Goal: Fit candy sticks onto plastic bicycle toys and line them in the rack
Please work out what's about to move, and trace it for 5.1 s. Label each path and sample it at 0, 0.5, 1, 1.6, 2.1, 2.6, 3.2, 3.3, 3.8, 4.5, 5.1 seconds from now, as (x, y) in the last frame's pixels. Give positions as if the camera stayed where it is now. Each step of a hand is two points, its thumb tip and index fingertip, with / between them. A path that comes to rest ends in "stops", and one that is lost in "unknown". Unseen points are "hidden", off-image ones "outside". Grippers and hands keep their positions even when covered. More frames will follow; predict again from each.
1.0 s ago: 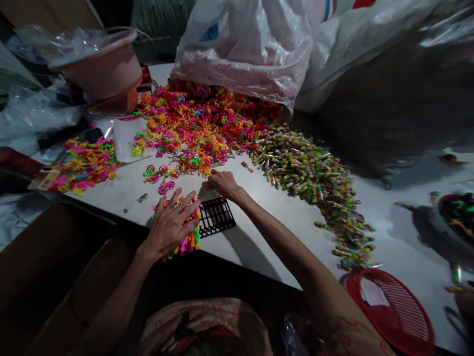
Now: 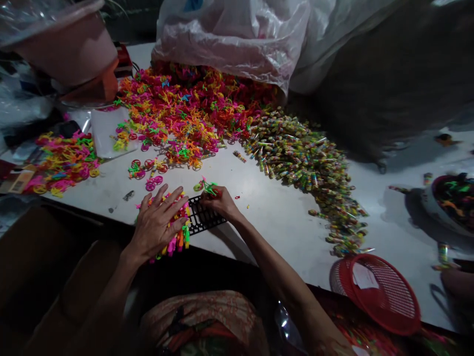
green toy bicycle: (205, 187) (205, 218) (196, 222) hidden hidden hidden hidden hidden hidden hidden hidden
red and yellow toy bicycle: (156, 166) (156, 166) (156, 166) hidden hidden (232, 182) (227, 191) (226, 187) (202, 193) hidden hidden
green toy bicycle with pink wheels: (136, 170) (136, 170) (136, 170) (136, 170) (136, 170) (136, 170) (136, 170) (136, 170) (136, 170) (196, 177) (213, 194)
left hand: (183, 217)/(189, 198) (184, 216)/(189, 198) (192, 224)/(197, 203) (194, 223)/(198, 211) (197, 223)/(203, 213) (192, 218)/(196, 213) (192, 218)/(195, 214) (191, 218)/(195, 215) (191, 218)/(194, 215) (193, 215)/(199, 203) (192, 216)/(197, 204)
right hand: (199, 201)/(203, 199) (194, 228)/(199, 232) (193, 236)/(194, 232) (153, 174)/(147, 168) (221, 179)/(217, 178) (231, 185)/(235, 188) (225, 196)/(227, 198) (223, 195)/(225, 193) (192, 199)/(194, 199) (201, 177)/(199, 177) (212, 210)/(214, 207)

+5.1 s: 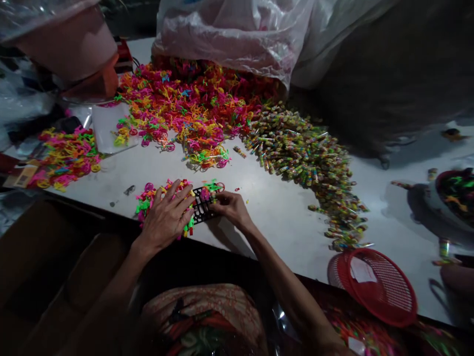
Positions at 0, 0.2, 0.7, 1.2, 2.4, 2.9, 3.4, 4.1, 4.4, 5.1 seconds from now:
green toy bicycle with pink wheels: (213, 189) (215, 199) (209, 207) (199, 217) hidden hidden hidden hidden hidden hidden
green and yellow toy bicycle: (203, 158) (203, 158) (203, 158) (203, 158) (229, 180) (206, 188) hidden hidden hidden hidden
green toy bicycle with yellow wheels: hidden hidden hidden hidden (227, 180) (227, 180) (222, 187) (216, 195) (224, 194) (216, 204)
left hand: (191, 209)/(196, 198) (192, 209)/(196, 199) (192, 208)/(196, 198) (196, 211)/(200, 196) (192, 212)/(197, 207) (192, 213)/(197, 207) (193, 210)/(199, 193) (196, 209)/(202, 191) stops
right hand: (211, 204)/(213, 201) (206, 211)/(214, 209) (198, 214)/(202, 216) (193, 225)/(196, 223) (239, 186)/(240, 174) (197, 194)/(197, 180) (215, 187)/(206, 172) (232, 206)/(224, 201) (229, 203)/(228, 203) (203, 213)/(208, 214)

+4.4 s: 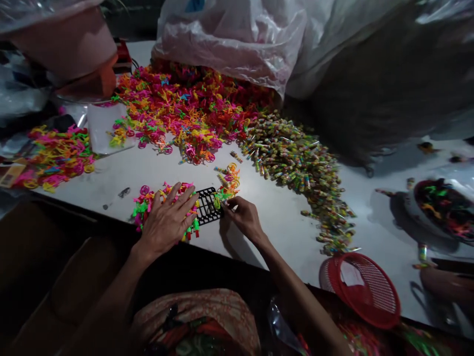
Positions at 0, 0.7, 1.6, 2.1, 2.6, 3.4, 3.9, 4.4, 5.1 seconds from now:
green toy bicycle with yellow wheels: (221, 199) (214, 208) (199, 209) stops
orange toy bicycle: (231, 186) (231, 186) (229, 184) (229, 182) (223, 198) (205, 188) (212, 179) (206, 182) (196, 196)
left hand: (193, 213)/(200, 195) (194, 213)/(201, 194) (201, 211)/(203, 191) (190, 199)/(196, 181) (167, 178)/(190, 175) (176, 189)/(185, 175) (192, 202)/(195, 184) (192, 203)/(197, 182) (198, 211)/(205, 191)
right hand: (225, 208)/(224, 207) (200, 217)/(204, 218) (220, 190)/(217, 191) (226, 178)/(219, 167) (227, 206)/(227, 209) (212, 201)/(211, 201) (210, 196)/(212, 194) (197, 195)/(199, 192) (227, 182)/(224, 183)

